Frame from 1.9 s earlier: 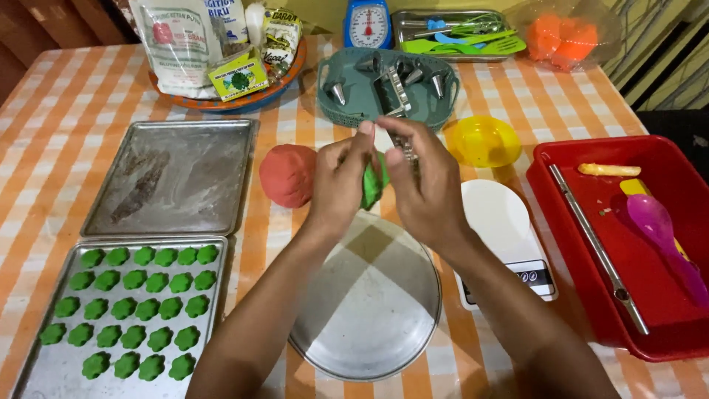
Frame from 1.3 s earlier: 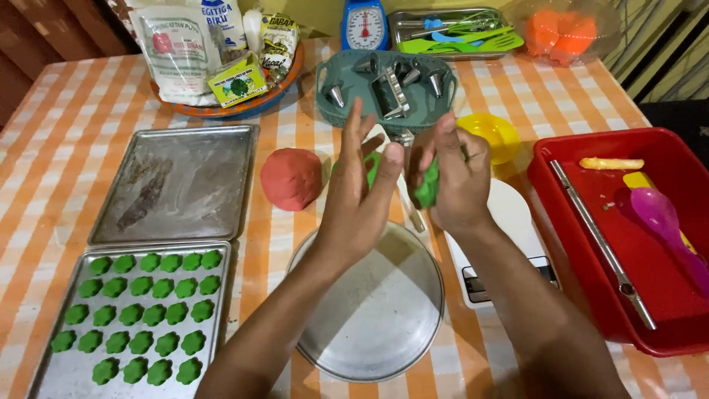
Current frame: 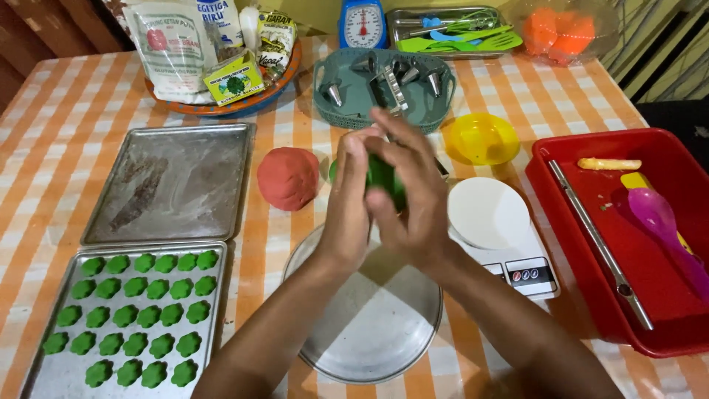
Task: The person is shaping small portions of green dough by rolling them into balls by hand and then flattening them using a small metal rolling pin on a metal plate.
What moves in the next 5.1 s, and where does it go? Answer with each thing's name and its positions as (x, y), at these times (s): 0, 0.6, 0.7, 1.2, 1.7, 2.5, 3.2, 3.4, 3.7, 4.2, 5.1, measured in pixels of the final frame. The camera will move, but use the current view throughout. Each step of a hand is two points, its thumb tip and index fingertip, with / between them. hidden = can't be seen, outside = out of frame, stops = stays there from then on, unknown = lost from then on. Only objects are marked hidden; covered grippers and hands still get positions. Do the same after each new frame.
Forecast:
small portion of green dough: (383, 177) (427, 189) (420, 177) (362, 177) (383, 180) (372, 174) (362, 169) (400, 185) (426, 186) (354, 184) (437, 171)
left hand: (349, 138)/(383, 127) (417, 179)/(390, 111) (440, 202)/(420, 133) (401, 170)/(393, 167) (351, 124)/(392, 116) (445, 196)/(430, 136) (331, 121)/(370, 146) (360, 132)/(410, 156) (388, 144)/(373, 117) (372, 155)/(368, 169) (417, 167)/(394, 118)
right hand: (371, 191)/(362, 139) (424, 138)/(404, 143) (430, 129)/(397, 132) (422, 136)/(367, 135) (368, 181)/(360, 151) (438, 117)/(373, 137) (358, 182)/(361, 137) (368, 169)/(361, 163) (456, 116)/(414, 183) (420, 132)/(372, 127) (477, 108)/(421, 155)

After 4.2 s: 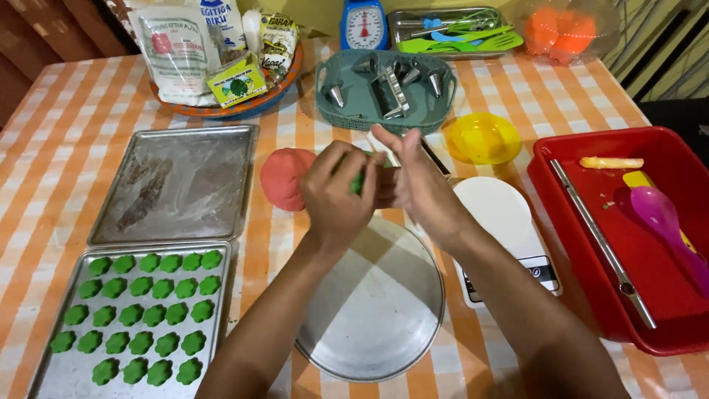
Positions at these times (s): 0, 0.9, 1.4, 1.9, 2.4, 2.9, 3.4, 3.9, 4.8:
small portion of green dough: (357, 183) (438, 170) (352, 175) (418, 170) (396, 164) (362, 193) (408, 184) (410, 181) (416, 174)
left hand: (374, 155)/(370, 168) (418, 166)/(396, 118) (362, 139)/(372, 170) (382, 138)/(427, 124) (447, 198)/(425, 137) (343, 130)/(361, 184) (360, 125)/(349, 118) (433, 192)/(415, 148) (371, 125)/(423, 138)
right hand: (421, 132)/(375, 127) (477, 109)/(423, 154) (393, 144)/(382, 130) (408, 138)/(390, 137) (453, 117)/(375, 129) (383, 154)/(368, 140) (416, 127)/(401, 162) (430, 117)/(368, 135) (388, 152)/(377, 142)

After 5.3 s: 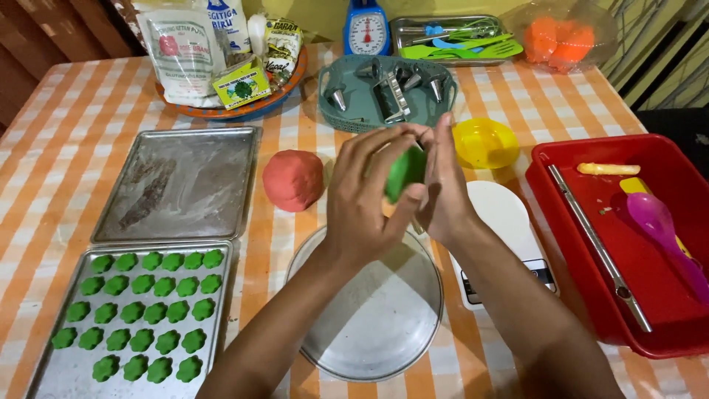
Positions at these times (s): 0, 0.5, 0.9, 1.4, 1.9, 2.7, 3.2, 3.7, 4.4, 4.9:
small portion of green dough: (405, 173) (356, 194) (423, 192) (404, 171) (349, 189) (422, 180) (358, 194) (406, 179) (389, 163) (353, 182)
left hand: (423, 188)/(413, 138) (336, 137)/(358, 193) (378, 137)/(400, 123) (439, 197)/(436, 145) (333, 139)/(357, 181) (419, 193)/(421, 142) (382, 160)/(374, 188) (359, 135)/(380, 118) (444, 204)/(423, 141) (357, 133)/(366, 181)
right hand: (448, 109)/(391, 122) (397, 146)/(377, 144) (388, 162)/(383, 180) (455, 112)/(406, 137) (384, 155)/(375, 139) (472, 119)/(406, 149) (432, 135)/(362, 135) (388, 160)/(378, 142) (455, 116)/(377, 128) (392, 154)/(386, 133)

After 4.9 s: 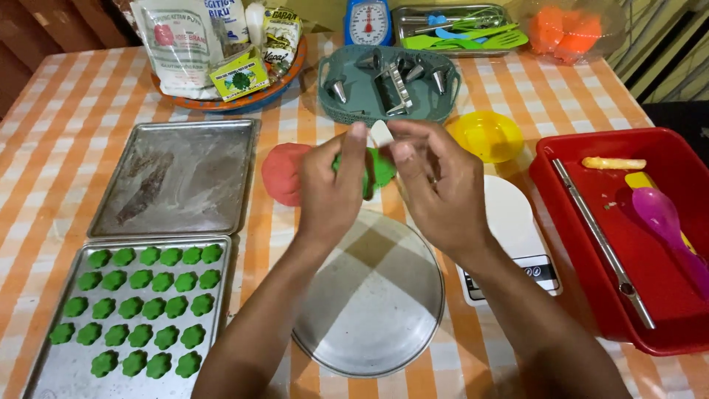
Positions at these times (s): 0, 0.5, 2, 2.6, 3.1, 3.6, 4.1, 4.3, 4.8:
small portion of green dough: (354, 177) (370, 195) hidden (375, 250) (377, 254) (368, 258) (374, 259) (360, 260) (363, 260)
left hand: (359, 126)/(368, 177) (346, 131)/(345, 90) (425, 392)/(425, 362) outside/(435, 361) outside/(436, 364) outside/(435, 365) outside/(438, 365) outside/(439, 365) outside/(438, 364)
right hand: (396, 148)/(389, 126) (377, 208)/(377, 135) (364, 291)/(353, 244) (379, 266)/(366, 235) (376, 281)/(366, 227) (371, 301)/(362, 242) (379, 294)/(362, 239) (373, 326)/(356, 257) (369, 305)/(360, 250)

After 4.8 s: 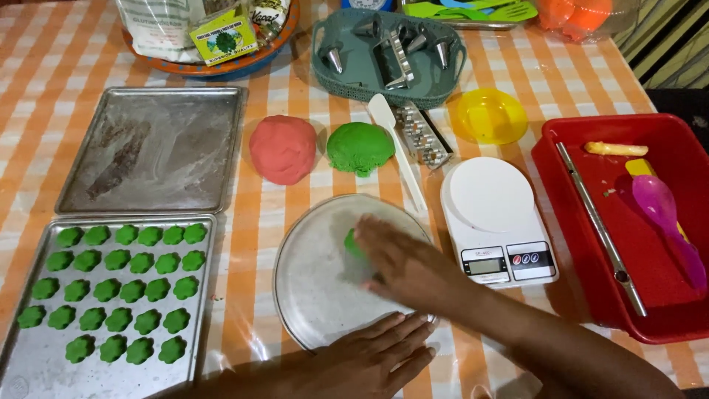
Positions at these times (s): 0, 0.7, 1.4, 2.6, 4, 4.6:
small portion of green dough: (357, 243) (363, 239) (370, 236) (362, 244) (378, 247) (383, 244)
left hand: outside/(433, 349) (411, 369)/(428, 344) outside/(433, 348) outside/(433, 347) (312, 259)/(327, 223) (316, 247)/(322, 216)
right hand: (362, 289)/(354, 233) (347, 355)/(337, 274) (371, 266)/(367, 208) (360, 261)/(344, 241) (373, 261)/(363, 224) (372, 257)/(368, 222)

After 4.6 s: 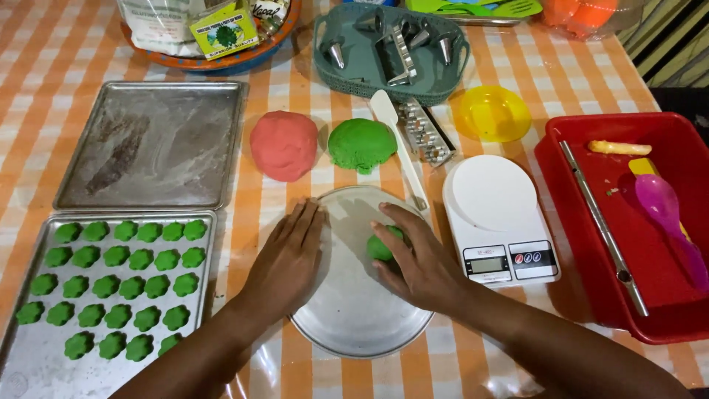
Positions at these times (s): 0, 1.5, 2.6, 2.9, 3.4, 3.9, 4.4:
small portion of green dough: (384, 243) (379, 239) (366, 265) (366, 257) (373, 242) (367, 244) (378, 241)
right hand: (374, 256)/(370, 221) (370, 257)/(368, 220) (353, 299)/(351, 254) (370, 288)/(357, 235) (371, 282)/(364, 219) (374, 297)/(364, 235) (372, 260)/(371, 219)

